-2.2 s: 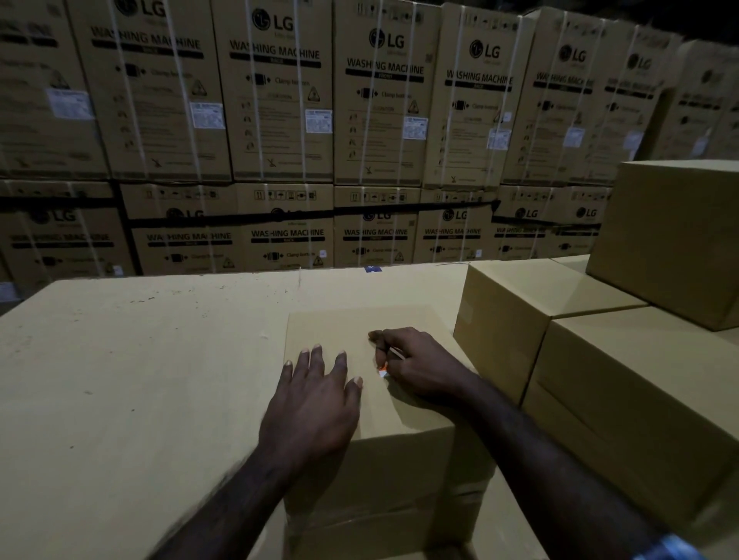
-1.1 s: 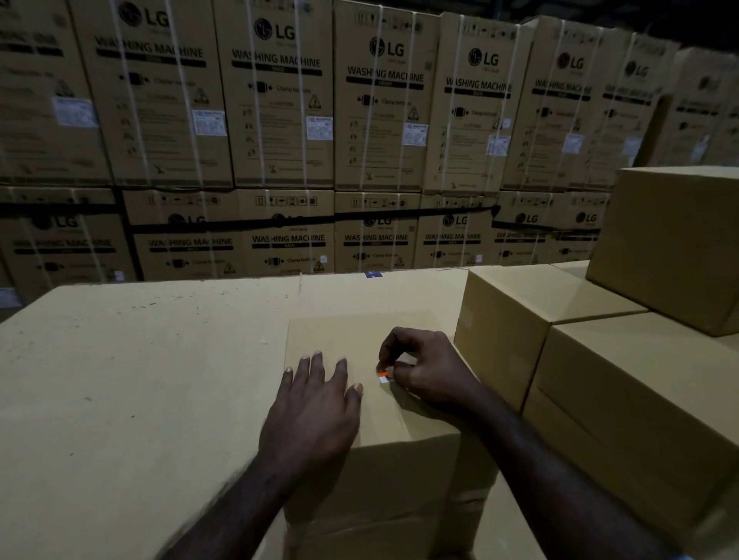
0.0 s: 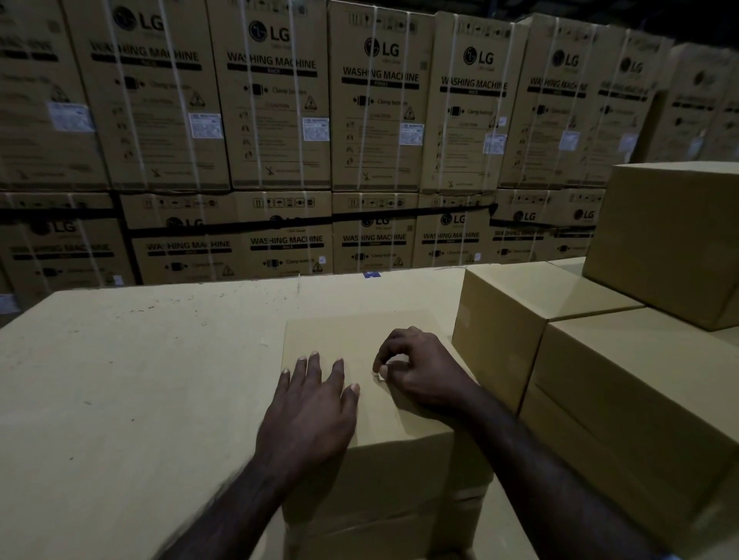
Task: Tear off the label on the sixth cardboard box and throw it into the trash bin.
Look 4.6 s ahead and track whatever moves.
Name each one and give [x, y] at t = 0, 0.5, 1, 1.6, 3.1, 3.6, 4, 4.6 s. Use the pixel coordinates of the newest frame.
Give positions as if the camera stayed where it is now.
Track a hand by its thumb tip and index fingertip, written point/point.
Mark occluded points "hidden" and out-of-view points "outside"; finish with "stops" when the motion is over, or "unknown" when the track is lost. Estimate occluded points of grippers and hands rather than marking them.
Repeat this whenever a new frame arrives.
small orange and white label: [381, 376] [381, 374] hidden hidden [401, 367] [443, 380] [633, 427] outside
left hand: [356, 383]/[340, 350] [356, 382]/[339, 350] [356, 382]/[339, 349] [355, 383]/[339, 351] [355, 382]/[338, 350] [393, 365]/[381, 327] [559, 402]/[537, 349] outside
right hand: [380, 367]/[370, 369] [382, 362]/[371, 364] [396, 336]/[386, 344] [401, 367]/[399, 374] [401, 361]/[394, 362] [441, 352]/[434, 364] [629, 398]/[618, 405] outside

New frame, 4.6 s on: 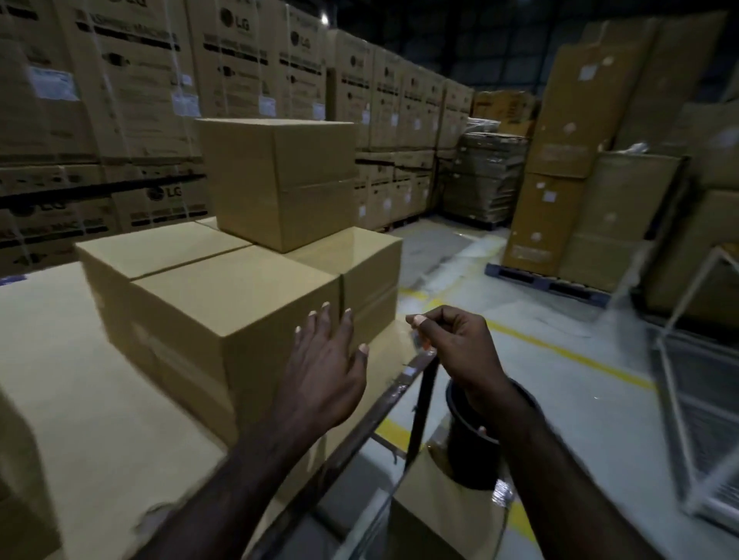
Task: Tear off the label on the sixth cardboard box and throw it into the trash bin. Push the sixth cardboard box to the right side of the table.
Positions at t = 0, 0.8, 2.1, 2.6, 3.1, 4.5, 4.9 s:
small orange and white label: [424, 342] [505, 350] [513, 411] hidden hidden hidden hidden
plain taped cardboard box: [21, 491] [21, 491] [21, 491] [21, 491] [21, 491] [21, 491] outside
left hand: [363, 337]/[348, 299] [480, 334]/[479, 313] [491, 356]/[488, 344] [493, 355]/[487, 341] [490, 309]/[484, 289] outside outside
right hand: [416, 314]/[417, 334] [502, 338]/[504, 347] [511, 386]/[508, 389] [508, 364]/[509, 367] [500, 304]/[499, 307] outside outside

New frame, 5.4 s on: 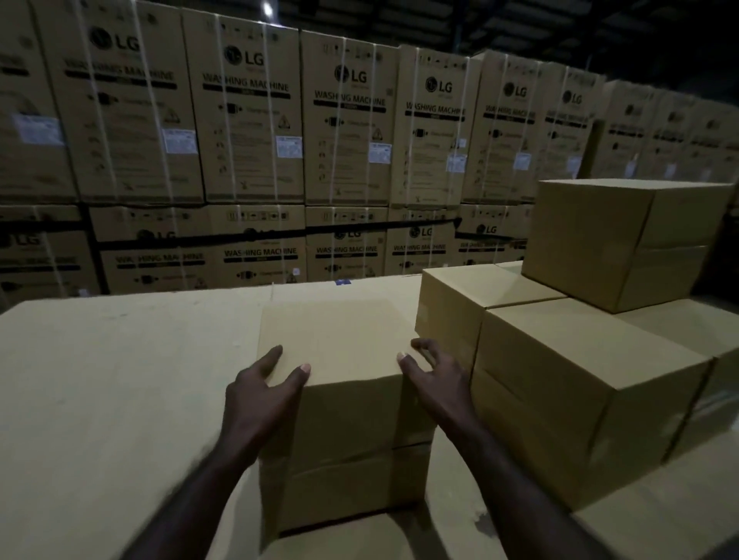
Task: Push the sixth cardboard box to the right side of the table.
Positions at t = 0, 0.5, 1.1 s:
plain taped cardboard box: [344, 402] [473, 213] [644, 225]
left hand: [305, 365]/[275, 344] [422, 157]/[380, 128] [595, 145]/[543, 139]
right hand: [401, 353]/[411, 337] [535, 163]/[539, 152] [671, 137]/[660, 140]

